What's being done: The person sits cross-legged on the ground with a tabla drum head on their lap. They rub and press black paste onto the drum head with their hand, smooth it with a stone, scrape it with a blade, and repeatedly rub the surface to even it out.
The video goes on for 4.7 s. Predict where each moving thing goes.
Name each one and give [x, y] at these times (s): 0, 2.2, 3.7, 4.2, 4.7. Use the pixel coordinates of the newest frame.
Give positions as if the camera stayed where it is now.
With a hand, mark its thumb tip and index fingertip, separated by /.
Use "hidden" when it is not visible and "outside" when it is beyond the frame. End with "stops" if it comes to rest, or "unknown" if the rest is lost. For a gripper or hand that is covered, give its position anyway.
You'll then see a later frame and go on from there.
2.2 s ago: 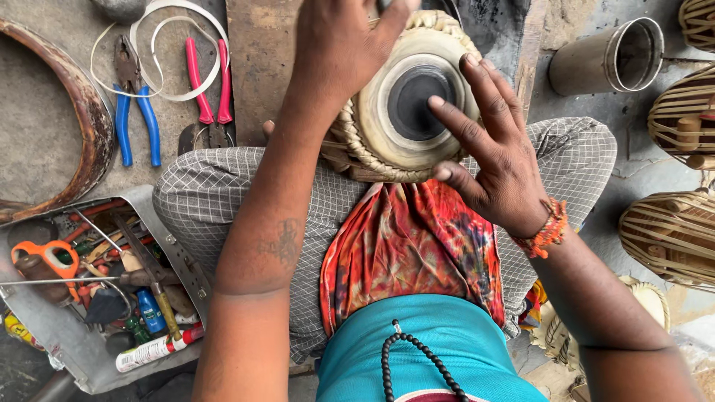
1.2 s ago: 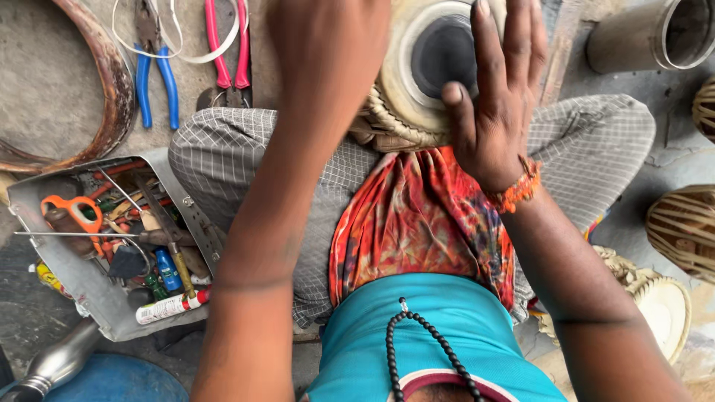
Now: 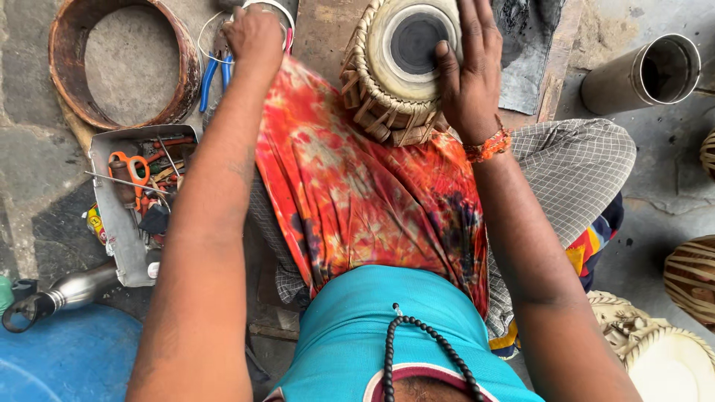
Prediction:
small tabla drum: [408, 65] [424, 60] [425, 64] [428, 70] [416, 56]
red tie-dye cloth: [363, 190] [376, 198] stops
left hand: [273, 25]/[269, 25] outside unknown
right hand: [445, 47]/outside [451, 55]/outside [405, 113]/[417, 64] [409, 114]/[434, 59] [403, 109]/[418, 59]

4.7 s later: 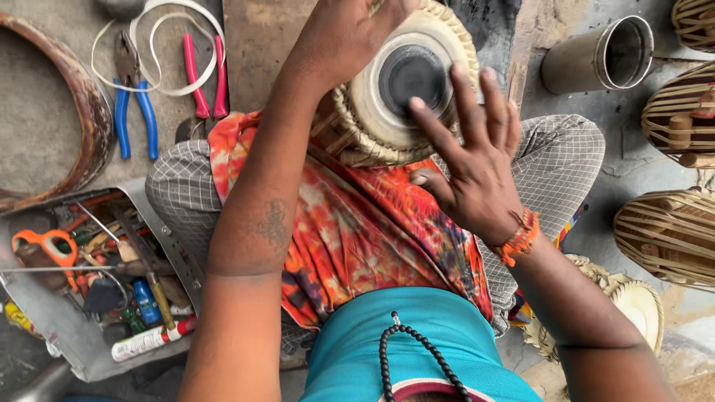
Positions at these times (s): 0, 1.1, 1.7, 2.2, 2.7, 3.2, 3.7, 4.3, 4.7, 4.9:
small tabla drum: [400, 84] [403, 90] [402, 95] [404, 95] [397, 96] [389, 99] stops
right hand: [405, 163]/[410, 97] [404, 150]/[412, 85] [401, 176]/[401, 100] [402, 168]/[411, 98] [455, 40]/outside [478, 1]/outside outside outside outside outside

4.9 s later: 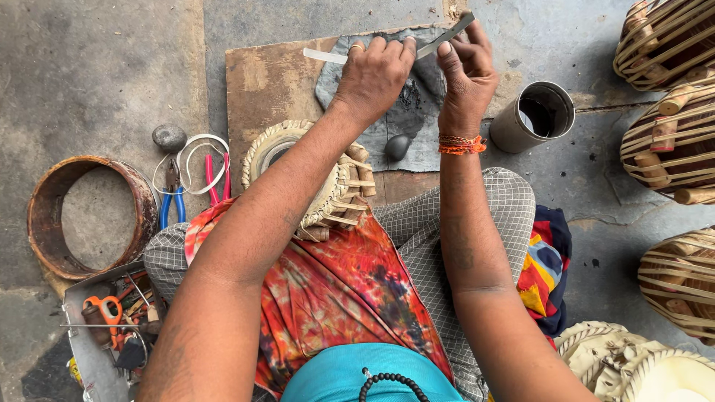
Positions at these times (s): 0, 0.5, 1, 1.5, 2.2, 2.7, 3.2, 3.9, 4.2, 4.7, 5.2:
curved metal scraping blade: [393, 56] [399, 55] [429, 55] [413, 59] [413, 48] [420, 45] [426, 51] [324, 86] [299, 163] [324, 268] [310, 182]
small dark sharpening stone: hidden hidden hidden hidden [442, 33] [460, 32] [445, 37] hidden hidden hidden hidden
left hand: [397, 61]/[406, 35] [407, 64]/[410, 47] [439, 60]/[426, 46] [420, 65]/[426, 55] [420, 57]/[418, 44] [416, 48]/[418, 43] [430, 59]/[414, 55] [343, 89]/[326, 93] [338, 160]/[318, 157] [315, 251]/[302, 250] [249, 211]/[244, 197]
right hand: [449, 48]/[453, 34] [474, 42]/[466, 28] [468, 41]/[456, 40] [473, 42]/[455, 30] [466, 43]/[443, 29] [476, 44]/[460, 30] [469, 39]/[457, 37] [424, 69]/[429, 62] [404, 90]/[408, 59] [379, 252]/[374, 235] [359, 179]/[352, 171]

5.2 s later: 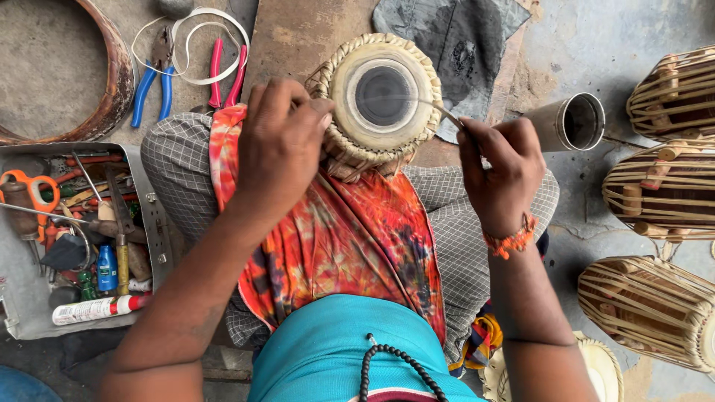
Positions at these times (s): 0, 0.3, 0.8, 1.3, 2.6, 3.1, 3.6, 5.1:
small tabla drum: [374, 106] [378, 105] [380, 101] [384, 91] [399, 83] stops
curved metal scraping blade: [447, 115] [425, 75] [461, 114] [461, 93] [431, 134] [442, 134] [509, 33] outside
left hand: [328, 124]/[333, 105] [328, 113]/[350, 78] [354, 102]/[321, 53] [394, 26]/[417, 22] [330, 144]/[351, 116] [338, 140]/[347, 119] [447, 102]/[446, 86] [408, 2]/outside
right hand: [460, 129]/[462, 119] [434, 117]/[434, 86] [465, 162]/[472, 133] [494, 152]/[505, 123] [439, 155]/[439, 127] [459, 139]/[473, 120] [480, 85]/[480, 79] [479, 48]/[489, 48]

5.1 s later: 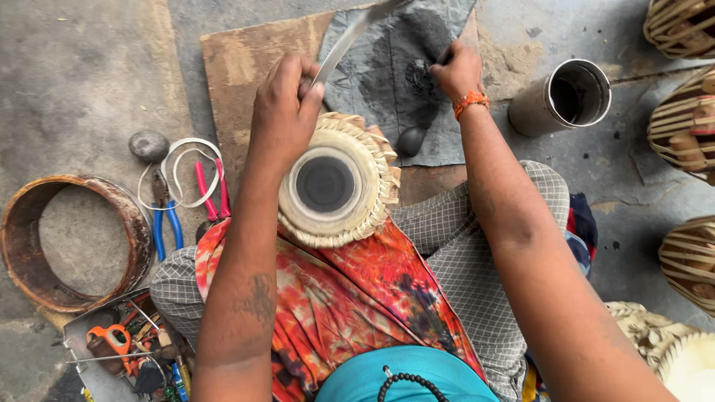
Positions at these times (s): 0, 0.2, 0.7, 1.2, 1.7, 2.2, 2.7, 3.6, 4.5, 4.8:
small tabla drum: [333, 181] [333, 181] [333, 181] [333, 181] [318, 186] [313, 196] [302, 202] [314, 198] [312, 198] [318, 196]
curved metal scraping blade: [344, 42] [309, 50] [238, 56] [395, 52] [406, 62] stops
stained gray cloth: [400, 76] [398, 74] [392, 83] [364, 90] stops
left hand: [315, 86]/[308, 74] [289, 116]/[282, 106] [241, 118]/[230, 110] [378, 109]/[364, 93] [288, 130]/[292, 119] [271, 135]/[258, 131] [300, 125]/[301, 122] [297, 130]/[305, 121] [301, 126]/[312, 120] [290, 129]/[293, 127]
right hand: [435, 54]/[446, 49] [445, 41]/[466, 31] [434, 53]/[446, 41] [430, 40]/[423, 37] [416, 61]/[416, 59] [356, 186]/[345, 142] [330, 256]/[319, 196] [327, 249]/[323, 192] [333, 235]/[331, 181] [335, 239]/[337, 186]

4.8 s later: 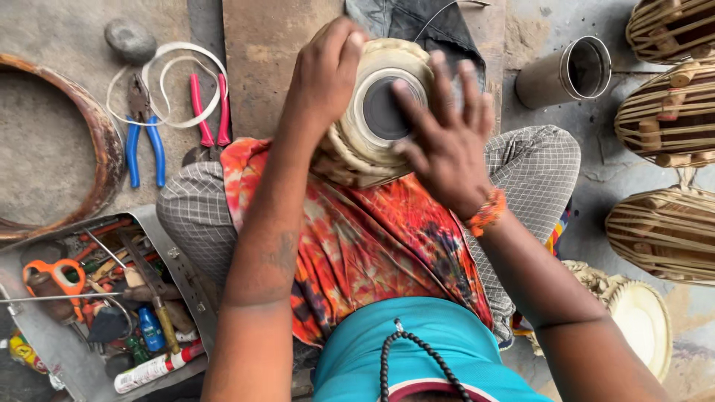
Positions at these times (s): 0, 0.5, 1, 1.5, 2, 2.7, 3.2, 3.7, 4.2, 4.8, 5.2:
left hand: [355, 36]/[352, 38] [351, 34]/[350, 32] [339, 43]/[343, 59] [339, 48]/[334, 73] [318, 52]/[318, 70] [431, 150]/[442, 87] [400, 89]/[394, 27] [417, 139]/[417, 76] [445, 124]/[433, 60] [268, 132]/[252, 100] [234, 110]/[230, 95]
right hand: [393, 160]/[399, 106] [375, 185]/[391, 115] [364, 75]/[374, 5] [336, 140]/[331, 91] [497, 13]/outside [562, 62]/[577, 63] [605, 78]/[604, 94] [578, 160]/[581, 169] [532, 203]/[549, 184] [510, 203]/[512, 198] [509, 201]/[505, 193]

